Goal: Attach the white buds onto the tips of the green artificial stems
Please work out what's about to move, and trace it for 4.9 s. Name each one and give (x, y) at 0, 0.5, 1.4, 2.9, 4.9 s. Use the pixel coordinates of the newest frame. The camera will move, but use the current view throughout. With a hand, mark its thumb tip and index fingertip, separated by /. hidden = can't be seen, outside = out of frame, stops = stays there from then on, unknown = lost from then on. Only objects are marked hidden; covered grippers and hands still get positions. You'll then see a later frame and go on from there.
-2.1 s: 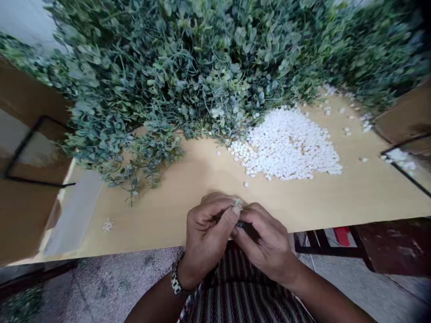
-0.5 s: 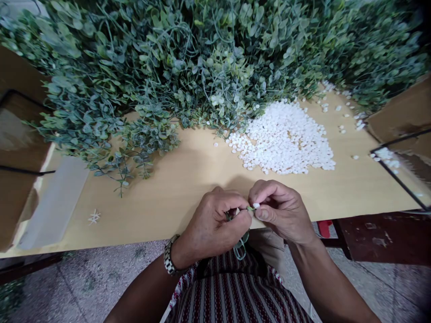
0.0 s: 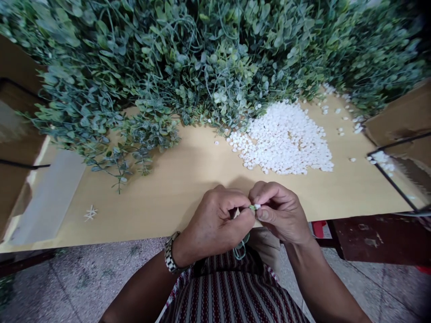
green leafy sprig: (241, 231) (241, 219) (252, 227) (281, 233) hidden
small white bud: (257, 206) (256, 211) (256, 223) hidden hidden
left hand: (247, 213)/(239, 230) (248, 214)/(237, 233) (240, 221)/(235, 240) (279, 216)/(273, 236) (161, 202)/(179, 196)
right hand: (255, 215)/(260, 206) (255, 219)/(258, 211) (258, 226)/(258, 222) (291, 222)/(289, 219) (265, 209)/(258, 202)

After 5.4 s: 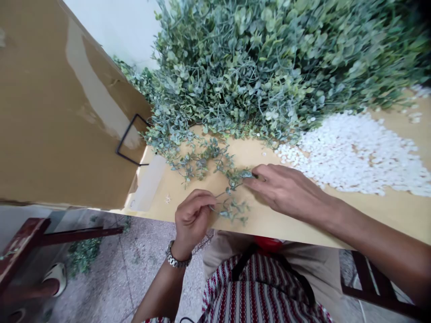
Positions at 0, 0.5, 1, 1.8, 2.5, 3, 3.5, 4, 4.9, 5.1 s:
green leafy sprig: (232, 208) (234, 202) (224, 214) (275, 197) (299, 216) (284, 212) (287, 206) (292, 211) stops
green leafy sprig: (234, 175) (230, 172) (225, 163) (240, 170) stops
left hand: (210, 205)/(221, 206) (220, 194)/(224, 203) (213, 203)/(211, 216) (268, 203)/(275, 186) (308, 210)/(313, 205) (293, 196)/(293, 202) (297, 190)/(292, 193) (301, 195)/(302, 202) (296, 193)/(299, 204) (296, 193)/(300, 205)
right hand: (260, 184)/(246, 182) (251, 193)/(240, 185) (245, 169)/(240, 168) (303, 199)/(296, 200) (314, 207)/(307, 204) (317, 178)/(309, 181) (316, 185)/(317, 188) (314, 192)/(318, 195) (308, 195)/(310, 195) (307, 194)/(310, 195)

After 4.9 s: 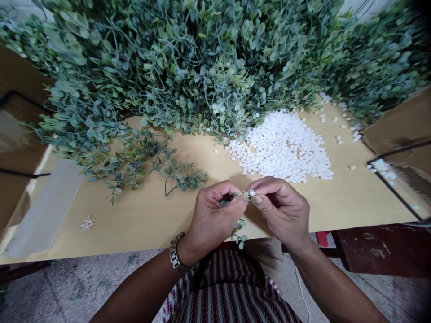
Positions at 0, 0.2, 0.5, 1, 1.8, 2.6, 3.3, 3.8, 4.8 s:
green leafy sprig: (238, 218) (239, 217) (239, 217) (239, 216) (241, 215) (241, 215) (240, 199) (248, 217) (244, 214)
left hand: (241, 198)/(245, 210) (242, 199)/(245, 211) (242, 198)/(245, 211) (240, 198)/(240, 211) (244, 201)/(244, 213) (246, 197)/(249, 209) (237, 186)/(224, 161) (247, 211)/(255, 203) (248, 206)/(258, 206)
right hand: (252, 198)/(254, 200) (252, 197)/(254, 199) (252, 198)/(255, 199) (251, 200)/(252, 200) (252, 203)/(252, 202) (251, 202)/(250, 200) (255, 202)/(251, 199) (258, 209)/(252, 203) (269, 200)/(270, 202)

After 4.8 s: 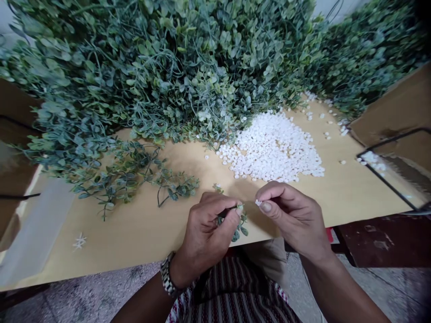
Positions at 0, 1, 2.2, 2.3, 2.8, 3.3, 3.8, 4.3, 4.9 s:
green leafy sprig: (234, 220) (237, 219) (236, 216) (236, 216) (237, 216) (234, 219) (233, 218) (243, 226) (247, 217)
small white bud: (258, 203) (251, 202) (249, 203) (250, 202) (250, 203) (242, 202) (231, 201) hidden hidden
left hand: (239, 212)/(248, 211) (241, 211)/(249, 226) (243, 208)/(250, 221) (243, 208)/(251, 221) (244, 208)/(251, 223) (238, 208)/(244, 218) (231, 205)/(236, 209) (240, 227)/(243, 196) (246, 221)/(254, 229)
right hand: (259, 203)/(260, 206) (252, 205)/(254, 207) (253, 205)/(252, 208) (252, 206)/(251, 208) (252, 207)/(252, 210) (252, 211)/(246, 206) (243, 224)/(237, 210) (261, 216)/(259, 215) (259, 222)/(261, 223)

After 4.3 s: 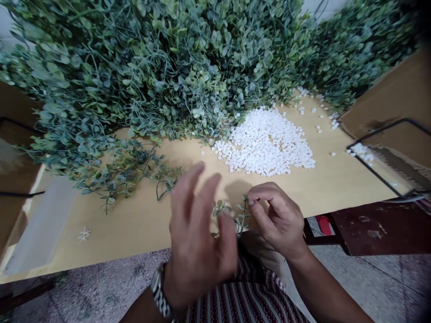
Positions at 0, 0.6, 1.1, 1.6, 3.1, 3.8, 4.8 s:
green leafy sprig: (236, 214) (239, 205) (228, 195) (229, 198) (236, 204) (237, 204) (237, 199)
left hand: (231, 213)/(232, 182) (239, 209)/(246, 215) (231, 198)/(235, 203) (236, 198)/(238, 202) (242, 202)/(251, 211) stops
right hand: (253, 205)/(250, 202) (251, 210)/(251, 209) (269, 182)/(262, 180) (270, 175)/(265, 178) (258, 199)/(257, 203) (256, 200)/(255, 201) (250, 198)/(251, 199)

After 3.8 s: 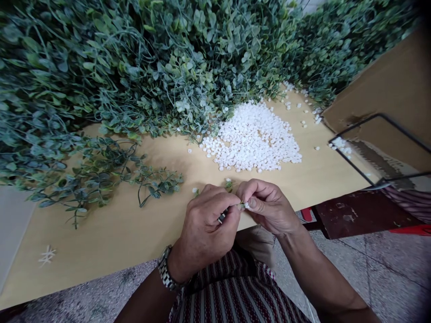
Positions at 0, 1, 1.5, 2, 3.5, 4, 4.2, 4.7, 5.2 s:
green leafy sprig: (228, 207) (228, 201) (261, 271) hidden hidden hidden hidden hidden hidden
green leafy sprig: (160, 183) (160, 183) (160, 183) (160, 183) (192, 212) (228, 224) (232, 222) (231, 226) (233, 226)
small white bud: hidden hidden hidden hidden (251, 187) (246, 205) (246, 210) (245, 212) (245, 214)
left hand: (235, 204)/(245, 212) (235, 204)/(241, 212) (273, 289)/(292, 308) unknown
right hand: (248, 202)/(247, 203) (241, 200)/(243, 201) (267, 187)/(261, 185) (249, 204)/(245, 199) (257, 188)/(254, 189) (248, 206)/(247, 201) (249, 211)/(250, 207) (246, 212)/(248, 210) (247, 214)/(248, 212)

